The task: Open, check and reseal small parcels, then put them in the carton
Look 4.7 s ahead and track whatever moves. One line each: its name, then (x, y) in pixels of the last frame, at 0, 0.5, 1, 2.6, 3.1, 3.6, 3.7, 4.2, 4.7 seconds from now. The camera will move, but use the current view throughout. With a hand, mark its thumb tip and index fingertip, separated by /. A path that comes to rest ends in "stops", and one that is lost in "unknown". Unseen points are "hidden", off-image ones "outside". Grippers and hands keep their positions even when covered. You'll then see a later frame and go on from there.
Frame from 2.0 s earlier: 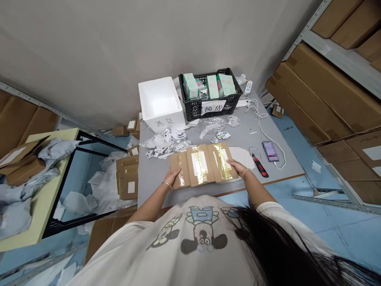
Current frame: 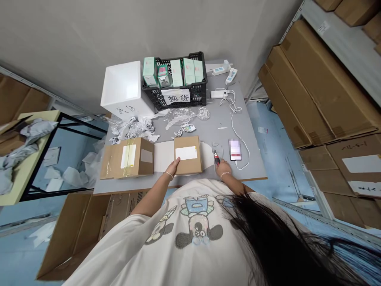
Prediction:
red and black utility knife: (217, 159) (224, 149) (222, 152) stops
left hand: (180, 157)/(182, 161) (179, 158)/(183, 161) (180, 158)/(182, 160) (182, 141)/(189, 144) (182, 155)/(178, 150) (176, 138)/(180, 142) (173, 134)/(181, 140) (179, 163)/(175, 158) (181, 146)/(180, 144)
right hand: (217, 166)/(220, 162) (222, 156)/(226, 153) (224, 153)/(229, 151) (206, 138)/(201, 144) (194, 154)/(199, 152) (202, 139)/(198, 143) (201, 136)/(194, 142) (193, 163)/(197, 157) (192, 141)/(190, 146)

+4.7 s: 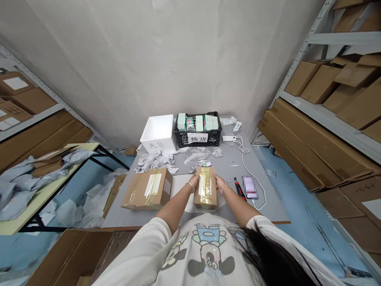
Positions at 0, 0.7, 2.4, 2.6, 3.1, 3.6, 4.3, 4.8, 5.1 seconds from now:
red and black utility knife: (239, 189) (239, 189) (239, 189) (239, 189) (235, 186) (231, 190) (230, 187) (231, 189) (231, 192)
left hand: (203, 177)/(201, 176) (204, 184)/(200, 181) (187, 201)/(185, 183) (187, 197)/(180, 183) (210, 199)/(205, 177) (218, 196)/(213, 172) stops
right hand: (213, 173)/(210, 177) (215, 183)/(219, 178) (220, 189)/(217, 192) (230, 190)/(229, 188) (236, 192)/(236, 188) (224, 182)/(223, 186) (219, 180)/(220, 185) (220, 185)/(222, 190) (221, 191)/(224, 196)

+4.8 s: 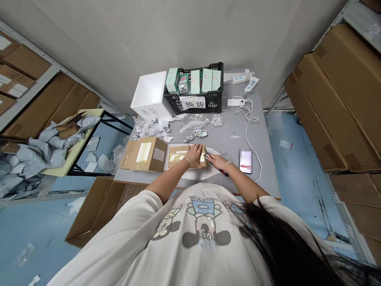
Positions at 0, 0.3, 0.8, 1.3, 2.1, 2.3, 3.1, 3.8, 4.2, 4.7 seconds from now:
red and black utility knife: (216, 164) (216, 168) (227, 167) (192, 156) (180, 157) (180, 157) (186, 156) (219, 157) (209, 171) (204, 170)
left hand: (203, 169)/(203, 145) (203, 169)/(203, 145) (203, 170)/(201, 146) (178, 172)/(177, 163) (174, 168)/(178, 161) (174, 168)/(177, 161) (174, 168)/(177, 162) (179, 164)/(177, 161) (187, 158)/(184, 149) (186, 156)/(186, 161)
right hand: (207, 158)/(210, 163) (207, 164)/(210, 169) (223, 160)/(223, 165) (193, 158)/(197, 157) (176, 157)/(178, 157) (177, 157)/(179, 157) (182, 158)/(183, 157) (218, 160)/(222, 160) (211, 173)/(211, 175) (201, 160)/(203, 164)

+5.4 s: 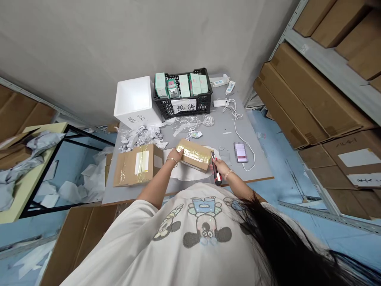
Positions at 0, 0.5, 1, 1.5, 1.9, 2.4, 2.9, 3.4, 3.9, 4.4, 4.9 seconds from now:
small taped cardboard parcel: (194, 155) (195, 157) (194, 155) (194, 155) (194, 156) (194, 157) (194, 157) (193, 157) (194, 163) (198, 173) (197, 169)
red and black utility knife: (216, 169) (222, 159) (221, 156) (223, 156) (223, 156) (224, 160) (231, 159) (229, 162) (226, 165) stops
left hand: (183, 150)/(177, 152) (191, 165)/(179, 154) (206, 166)/(201, 144) (205, 166)/(200, 144) (206, 166)/(200, 144) (205, 167)/(200, 145) (199, 164)/(192, 145) (175, 172)/(172, 158) (180, 156)/(177, 154) (178, 161)/(180, 167) (184, 183)/(183, 179)
right hand: (213, 158)/(212, 161) (216, 150)/(216, 153) (213, 150)/(213, 152) (213, 151)/(213, 153) (213, 151)/(214, 154) (214, 158)/(215, 161) (230, 162)/(230, 158) (213, 165)/(212, 150) (206, 156)/(206, 148) (209, 160)/(210, 160) (213, 178)/(212, 172)

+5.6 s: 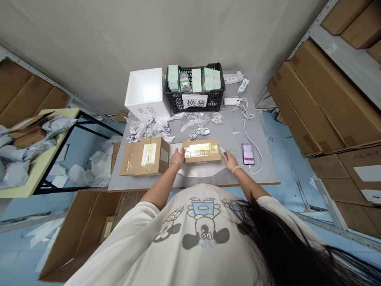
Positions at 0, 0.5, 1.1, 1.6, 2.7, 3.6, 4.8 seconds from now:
red and black utility knife: (226, 157) (231, 164) (228, 154) (231, 152) (240, 163) (192, 153) (243, 147)
left hand: (183, 148)/(178, 151) (209, 164)/(207, 151) (207, 161)/(206, 150) (207, 160)/(205, 150) (208, 160)/(205, 149) (186, 162)/(188, 157) (187, 162)/(188, 160)
right hand: (224, 156)/(224, 155) (231, 171)/(232, 167) (226, 151)/(224, 152) (226, 151)/(224, 152) (235, 161)/(233, 162) (194, 152)/(194, 151) (244, 150)/(242, 147)

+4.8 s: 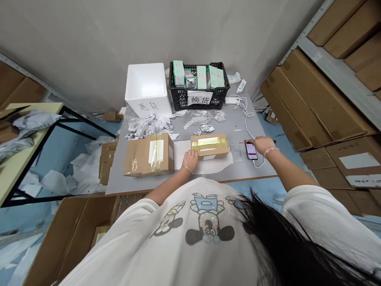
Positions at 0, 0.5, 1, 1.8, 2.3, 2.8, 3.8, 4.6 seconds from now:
small taped cardboard parcel: (210, 146) (211, 147) (204, 148) (203, 147) (202, 146) (202, 146) hidden (202, 145)
red and black utility knife: (252, 141) (219, 160) (213, 141) (225, 149) (227, 151) (229, 150) (235, 153) (229, 149)
left hand: (197, 158)/(196, 156) (199, 139)/(197, 139) (206, 157)/(208, 169) (194, 152)/(185, 150) (201, 156)/(199, 145) (201, 156)/(199, 145) unknown
right hand: (253, 144)/(249, 142) (218, 154)/(218, 158) (210, 137)/(211, 141) (226, 144)/(224, 148) (224, 143)/(224, 148) (224, 144)/(226, 149) (231, 151)/(233, 156) (224, 143)/(225, 148)

